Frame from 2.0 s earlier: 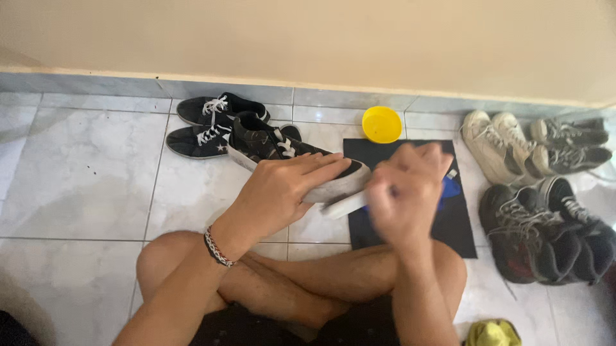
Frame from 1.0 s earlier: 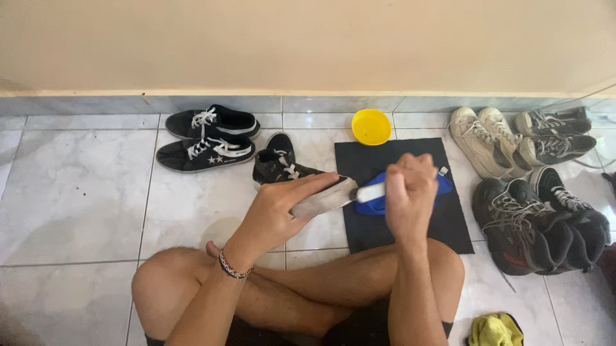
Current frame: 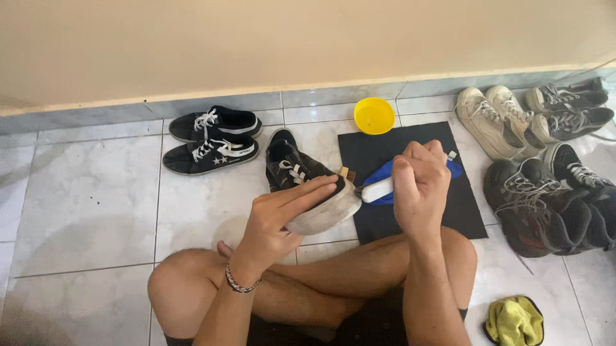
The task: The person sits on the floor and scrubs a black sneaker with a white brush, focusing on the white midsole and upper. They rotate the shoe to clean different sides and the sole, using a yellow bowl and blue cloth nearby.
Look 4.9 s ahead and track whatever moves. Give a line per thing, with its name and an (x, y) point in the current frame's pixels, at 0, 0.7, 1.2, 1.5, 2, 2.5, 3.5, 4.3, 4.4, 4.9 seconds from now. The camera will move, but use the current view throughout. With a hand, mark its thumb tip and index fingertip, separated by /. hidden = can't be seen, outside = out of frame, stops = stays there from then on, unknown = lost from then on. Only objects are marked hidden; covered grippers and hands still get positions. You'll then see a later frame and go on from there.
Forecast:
black sneaker with white laces and sole: (310, 189) (310, 184) (303, 185) (302, 185) (309, 182) (306, 178) (296, 177) (289, 172) (289, 172) (294, 178)
white cleaning brush: (378, 189) (367, 210) (378, 187) (375, 195) (353, 220) (389, 187) (364, 208) (370, 182) (337, 216) (384, 129)
left hand: (325, 212)/(337, 192) (322, 206)/(342, 189) (318, 209)/(335, 189) (317, 206)/(334, 190) (326, 205)/(342, 187) (320, 202)/(341, 188) (315, 195)/(341, 182) (323, 200)/(342, 187) (323, 200)/(343, 185) (305, 196)/(309, 163)
right hand: (399, 165)/(394, 195) (388, 181)/(384, 208) (407, 162)/(401, 188) (403, 167)/(396, 192) (382, 186)/(382, 211) (422, 162)/(414, 188) (393, 178)/(390, 204) (396, 165)/(392, 188) (359, 185)/(368, 211) (385, 135)/(397, 145)

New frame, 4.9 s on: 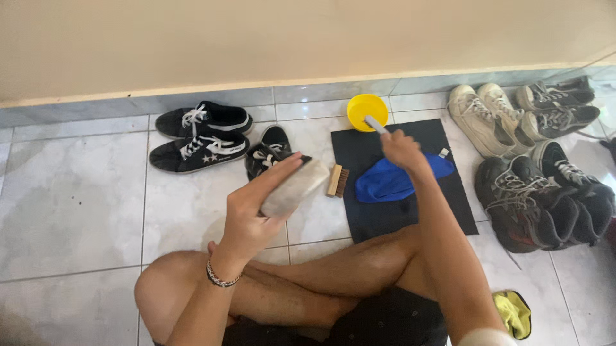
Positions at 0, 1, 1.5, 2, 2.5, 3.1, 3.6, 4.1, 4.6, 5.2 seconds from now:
black sneaker with white laces and sole: (287, 180) (310, 181) (312, 185) (319, 190) (306, 195) (317, 196) (308, 193) (296, 187) (288, 187) (284, 182)
white cleaning brush: (376, 126) (376, 108) (382, 117) (381, 126) (393, 172) (396, 169) (396, 177) (385, 186) (372, 196) (355, 205)
left hand: (298, 198)/(302, 165) (331, 193)/(319, 166) (327, 191)/(317, 168) (333, 199)/(325, 178) (323, 206)/(307, 183) (335, 212)/(327, 182) (329, 207)/(331, 178) (322, 206)/(349, 180) (318, 204)/(346, 184) (326, 201)/(351, 184)
right hand: (378, 132)/(390, 142) (382, 116)/(388, 113) (387, 126)/(391, 123) (382, 134)/(385, 130) (399, 180)/(397, 173) (402, 176)/(402, 175) (414, 164)/(410, 189) (378, 191)/(382, 212) (408, 174)/(409, 193) (388, 177)/(382, 197)

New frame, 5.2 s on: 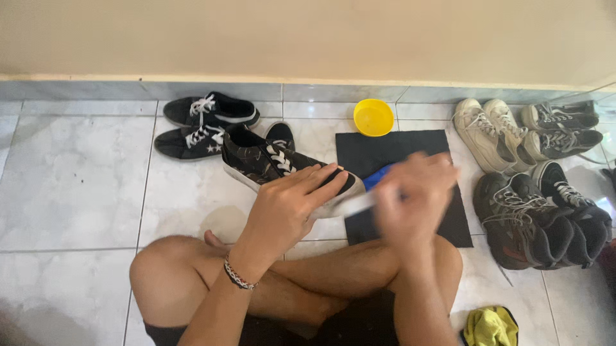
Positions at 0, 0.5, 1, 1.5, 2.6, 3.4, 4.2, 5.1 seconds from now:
black sneaker with white laces and sole: (289, 173) (292, 173) (293, 174) (293, 174) (301, 172) (308, 179) (320, 189) (315, 195)
white cleaning brush: (356, 203) (374, 186) (365, 194) (343, 203) (343, 207) (349, 230) (374, 215) (382, 198)
left hand: (328, 196)/(355, 180) (332, 196)/(352, 184) (333, 198)/(354, 187) (338, 199)/(357, 185) (341, 202)/(359, 187) (340, 207)/(359, 191) (337, 211)/(356, 194) (336, 220)/(349, 199)
right hand: (391, 177)/(384, 196) (405, 167)/(403, 189) (396, 172)/(390, 189) (369, 190)/(369, 205) (375, 193)/(380, 212) (375, 200)/(380, 220) (405, 190)/(400, 209) (408, 181)/(403, 206)

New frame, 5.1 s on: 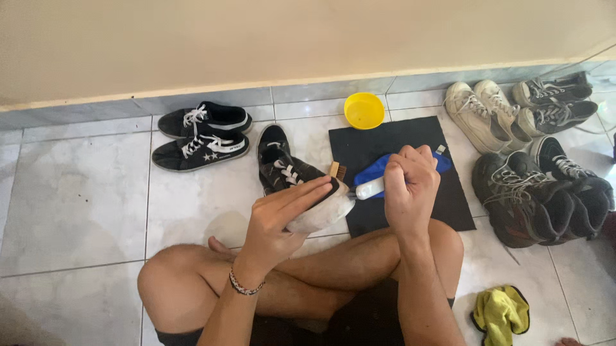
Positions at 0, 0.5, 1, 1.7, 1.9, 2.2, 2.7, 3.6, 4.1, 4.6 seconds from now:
white cleaning brush: (371, 188) (364, 201) (362, 203) (376, 187) (363, 203) (362, 198) (357, 203) (352, 218) (369, 201) (332, 220)
left hand: (325, 213)/(334, 191) (328, 207)/(336, 184) (329, 210)/(336, 185) (329, 211)/(336, 188) (328, 212)/(335, 190) (320, 209)/(338, 193) (324, 217)/(335, 201) (325, 229)/(340, 208) (312, 210)/(334, 202) (317, 210)/(335, 196)
right hand: (393, 169)/(391, 194) (397, 175)/(396, 198) (394, 174)/(392, 198) (409, 164)/(404, 189) (392, 174)/(391, 199) (390, 169)/(380, 192) (378, 172)/(381, 199) (374, 188)/(376, 210) (393, 174)/(396, 201) (357, 191)/(363, 209)

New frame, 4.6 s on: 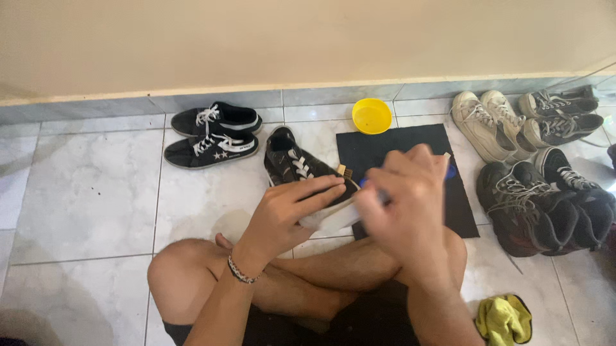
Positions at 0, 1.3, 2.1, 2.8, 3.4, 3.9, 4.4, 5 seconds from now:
black sneaker with white laces and sole: (310, 183) (308, 170) (311, 178) (319, 183) (315, 184) (314, 183) (317, 187) (320, 184)
white cleaning brush: (342, 217) (354, 182) (353, 197) (367, 198) (366, 194) (366, 193) (361, 184) (368, 183)
left hand: (327, 208)/(346, 194) (310, 203)/(343, 179) (335, 204)/(340, 179) (337, 206)/(338, 179) (335, 207)/(330, 177) (333, 205)/(328, 178) (340, 209)/(337, 181) (342, 209)/(341, 180)
right hand: (367, 190)/(372, 207) (388, 160)/(391, 180) (385, 173)/(382, 194) (388, 172)/(381, 196) (382, 172)/(372, 191) (383, 176)/(375, 200) (380, 160)/(368, 186) (391, 165)/(376, 191)

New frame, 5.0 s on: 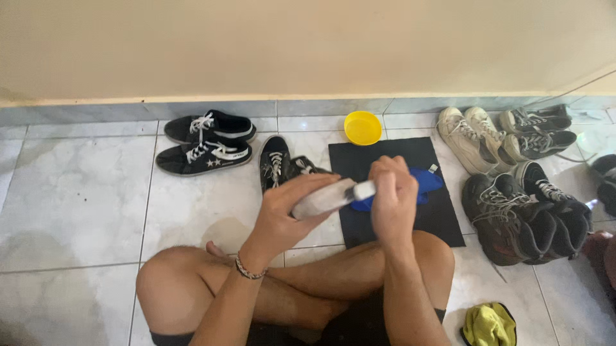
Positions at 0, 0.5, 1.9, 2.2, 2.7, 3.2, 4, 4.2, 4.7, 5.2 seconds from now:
black sneaker with white laces and sole: (318, 189) (315, 195) (303, 198) (319, 175) (329, 173) (327, 173) (315, 175) (307, 169) (302, 168) (308, 166)
white cleaning brush: (363, 190) (366, 193) (337, 184) (358, 178) (355, 188) (339, 201) (334, 210) (334, 203) (351, 187) (326, 218)
left hand: (338, 214)/(338, 186) (335, 212)/(335, 185) (321, 219)/(318, 183) (314, 216)/(319, 182) (312, 216)/(319, 187) (314, 217)/(322, 190) (308, 217)/(324, 188) (303, 213)/(323, 187) (290, 211)/(321, 187) (297, 209)/(327, 188)
right hand: (385, 173)/(370, 197) (382, 173)/(372, 198) (368, 176)/(335, 186) (382, 154)/(372, 182) (382, 170)/(371, 188) (362, 181)/(359, 200) (359, 188)/(353, 208) (362, 182)/(353, 199) (376, 171)/(371, 192) (348, 190)/(351, 215)

